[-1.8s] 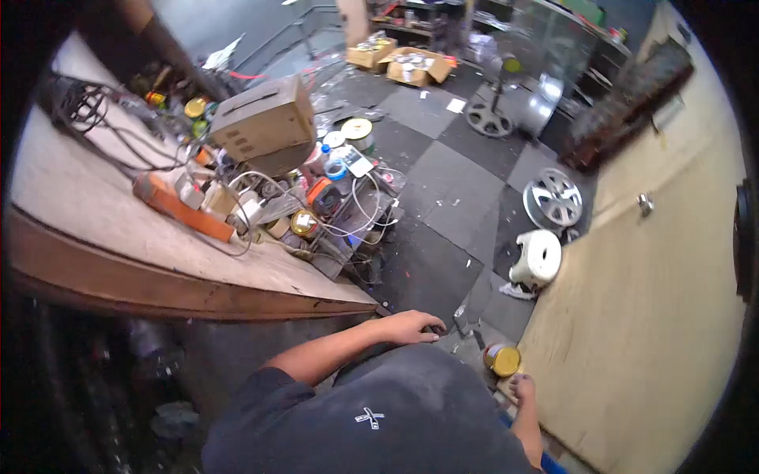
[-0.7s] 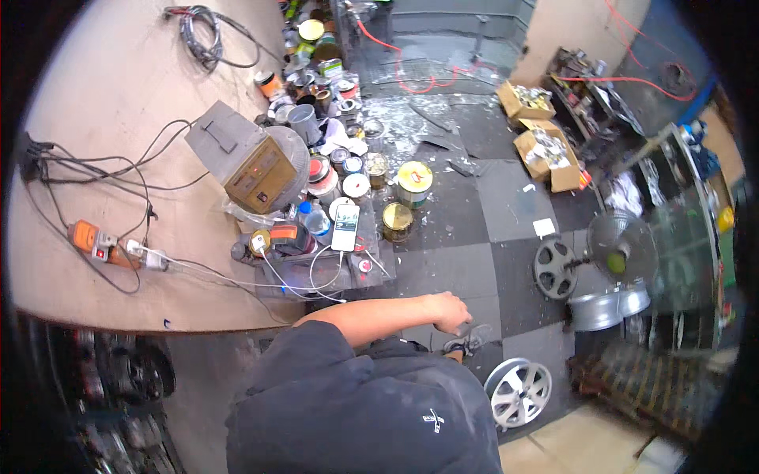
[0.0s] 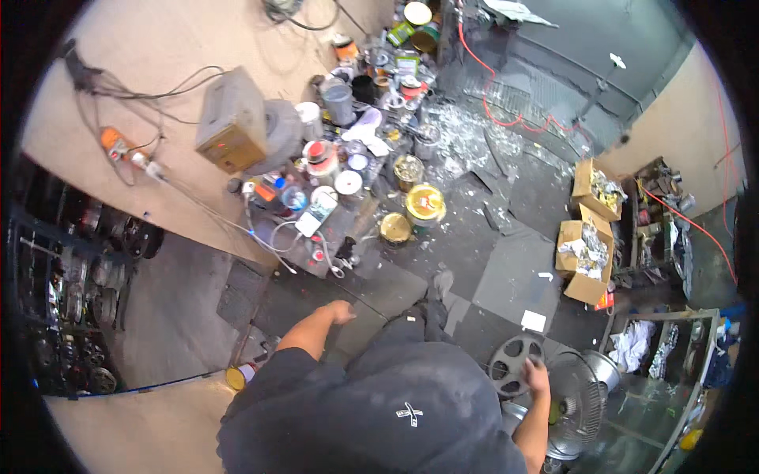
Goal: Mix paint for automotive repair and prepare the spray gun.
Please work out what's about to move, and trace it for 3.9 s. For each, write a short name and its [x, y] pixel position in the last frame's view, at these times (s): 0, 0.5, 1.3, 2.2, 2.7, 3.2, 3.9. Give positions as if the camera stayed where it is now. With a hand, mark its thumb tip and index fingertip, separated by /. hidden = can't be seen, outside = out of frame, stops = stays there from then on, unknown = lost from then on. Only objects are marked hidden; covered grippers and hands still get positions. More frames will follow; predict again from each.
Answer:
left hand: [355, 318]/[350, 316] [452, 216]/[447, 213] [453, 250]/[443, 254] [408, 157]/[400, 164] [497, 166]/[494, 175] [529, 142]/[526, 147] [522, 126]/[519, 134]
right hand: [527, 359]/[524, 359] [538, 298]/[540, 299] [560, 195]/[561, 200] [470, 93]/[471, 95] [382, 44]/[383, 45] [347, 64]/[338, 58] [354, 60]/[341, 55]

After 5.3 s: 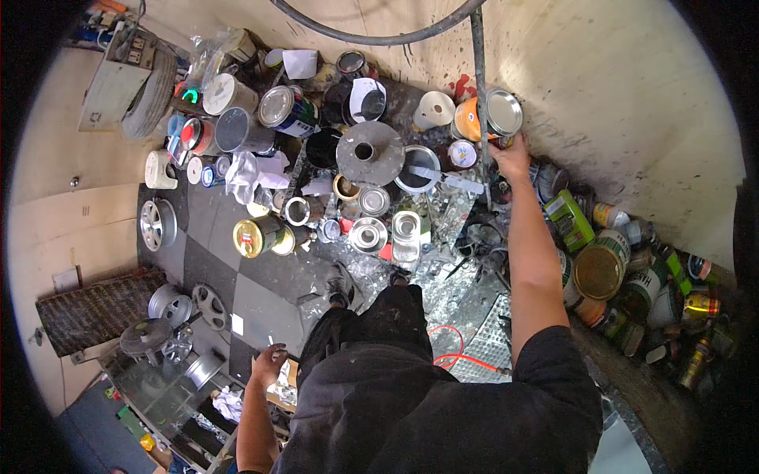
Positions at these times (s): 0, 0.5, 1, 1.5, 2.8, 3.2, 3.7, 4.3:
orange paint can with silver lid: [489, 116] [502, 128] [504, 138] [506, 141] [502, 155] [512, 154] [508, 136] [510, 137]
left hand: [286, 354]/[283, 347] [286, 358]/[282, 352] [285, 356]/[281, 351] [290, 362]/[286, 356] [290, 358]/[288, 353] [292, 352]/[289, 345] [296, 344]/[294, 334] [296, 342]/[294, 333]
right hand: [485, 140]/[507, 119] [511, 157]/[516, 136] [509, 167]/[518, 150] [517, 170]/[527, 150] [507, 194]/[524, 177] [513, 186]/[526, 169] [505, 157]/[522, 148] [503, 138]/[516, 142]

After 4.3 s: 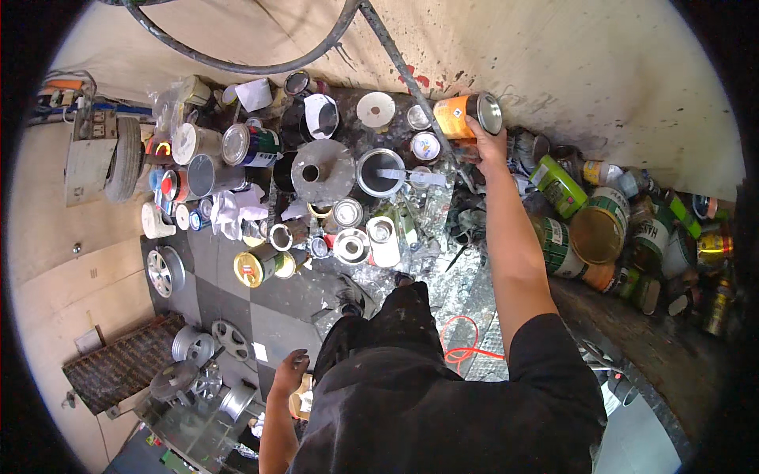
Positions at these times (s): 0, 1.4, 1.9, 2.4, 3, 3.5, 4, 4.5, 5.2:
orange paint can with silver lid: [467, 116] [435, 113] stops
small tin of black paint: hidden [415, 280] [321, 325] [339, 313] [404, 272] stops
small yellow tin lid: hidden [415, 279] [315, 328] [332, 316] [402, 273] [395, 275] [396, 273] [396, 273] [402, 269]
screwdriver: hidden hidden hidden hidden hidden hidden hidden [429, 224] [420, 295]
left hand: [307, 361]/[304, 353] [351, 329]/[351, 307] [324, 339]/[313, 309] [346, 330]/[330, 301] [409, 283]/[399, 256] [406, 285]/[386, 255] [332, 326]/[324, 314] [388, 308]/[376, 277] [401, 282]/[402, 254]
right hand: [464, 119]/[481, 118] [407, 290]/[425, 264] [311, 338]/[314, 312] [333, 326]/[328, 302] [408, 287]/[417, 263] [382, 267]/[386, 255] [427, 249]/[427, 247] [423, 232]/[432, 218] [423, 305]/[425, 301]

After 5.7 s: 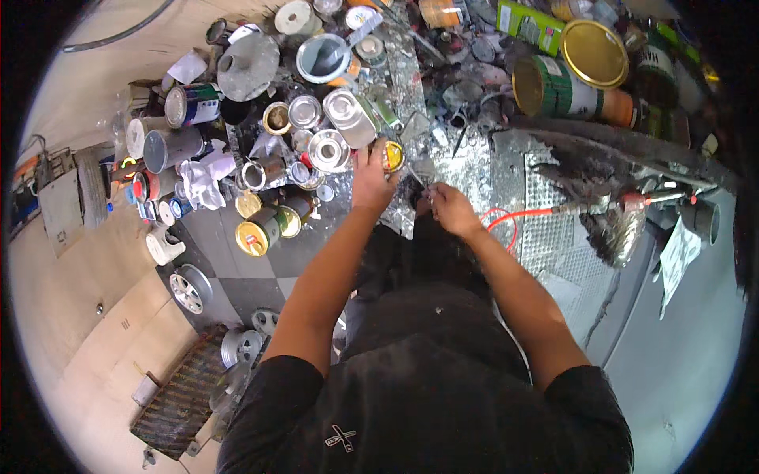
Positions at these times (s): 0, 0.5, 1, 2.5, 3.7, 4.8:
small tin of black paint: [390, 158] [391, 157] [389, 158] [325, 273] [380, 162] [374, 158]
small yellow tin lid: [391, 155] [393, 154] [391, 155] [296, 241] [286, 299] [239, 166]
screwdriver: [422, 182] [420, 185] [419, 167] hidden hidden hidden
left hand: [398, 175]/[382, 141] [394, 173]/[383, 139] [397, 175]/[381, 141] [272, 229]/[288, 220] [274, 305]/[282, 294] [238, 163]/[243, 164]
right hand: [432, 190]/[432, 189] [426, 184]/[422, 202] [421, 166]/[421, 171] [343, 262]/[334, 217] [384, 170]/[400, 137] [443, 193]/[467, 164]

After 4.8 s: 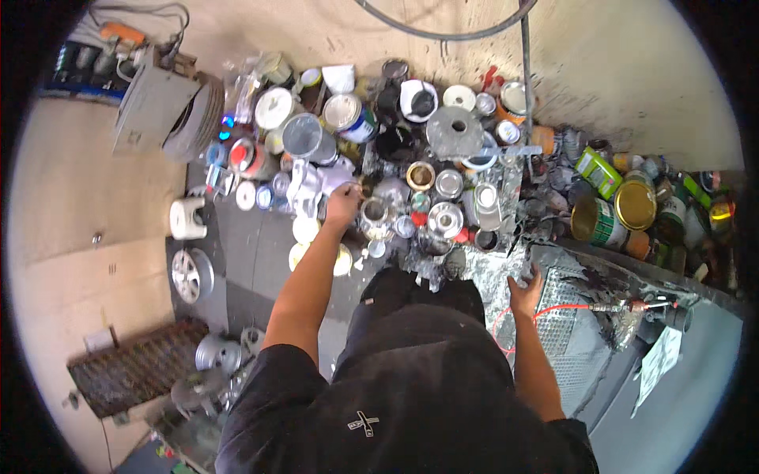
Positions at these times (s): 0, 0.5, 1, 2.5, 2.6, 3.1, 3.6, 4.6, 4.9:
paint-coated stirring stick: hidden hidden hidden [372, 78] [364, 82] [323, 84] [494, 299] [516, 233] [515, 239]
left hand: [357, 187]/[359, 189] [418, 144]/[416, 139] [432, 135]/[435, 127] [365, 77]/[367, 80] [365, 87]/[363, 87] [324, 85]/[330, 77] [470, 317]/[491, 313] [427, 340]/[430, 319] [406, 329]/[410, 311]
right hand: [510, 280]/[534, 263] [463, 340]/[479, 334] [457, 351]/[469, 349] [467, 312]/[480, 306] [466, 311]/[479, 304] [469, 321]/[481, 317] [483, 316]/[498, 290] [502, 232]/[504, 233] [500, 236]/[503, 232]

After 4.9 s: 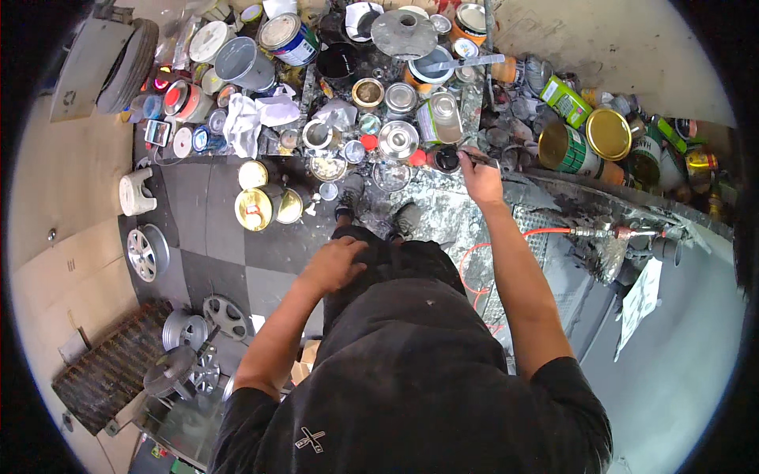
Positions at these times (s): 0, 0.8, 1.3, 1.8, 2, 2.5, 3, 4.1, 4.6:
paint-coated stirring stick: [477, 158] [476, 157] [470, 161] [469, 166] [479, 176] [476, 183] [475, 179] [473, 191] [473, 194]
stained white paper strainer: [362, 21] [362, 21] [362, 21] [362, 21] [368, 18] [355, 4] outside outside outside
left hand: [363, 267]/[366, 246] [333, 265]/[336, 244] [311, 183]/[319, 168] [361, 54]/[368, 40] [372, 55]/[382, 42] [353, 14]/[357, 9] [334, 15]/[337, 5] stops
right hand: [460, 154]/[463, 152] [460, 159]/[466, 161] [460, 158]/[464, 159] [460, 159]/[463, 159] [465, 163]/[467, 163] [462, 169]/[463, 169] [464, 168]/[465, 167] [444, 182]/[459, 189] [421, 166]/[459, 164]

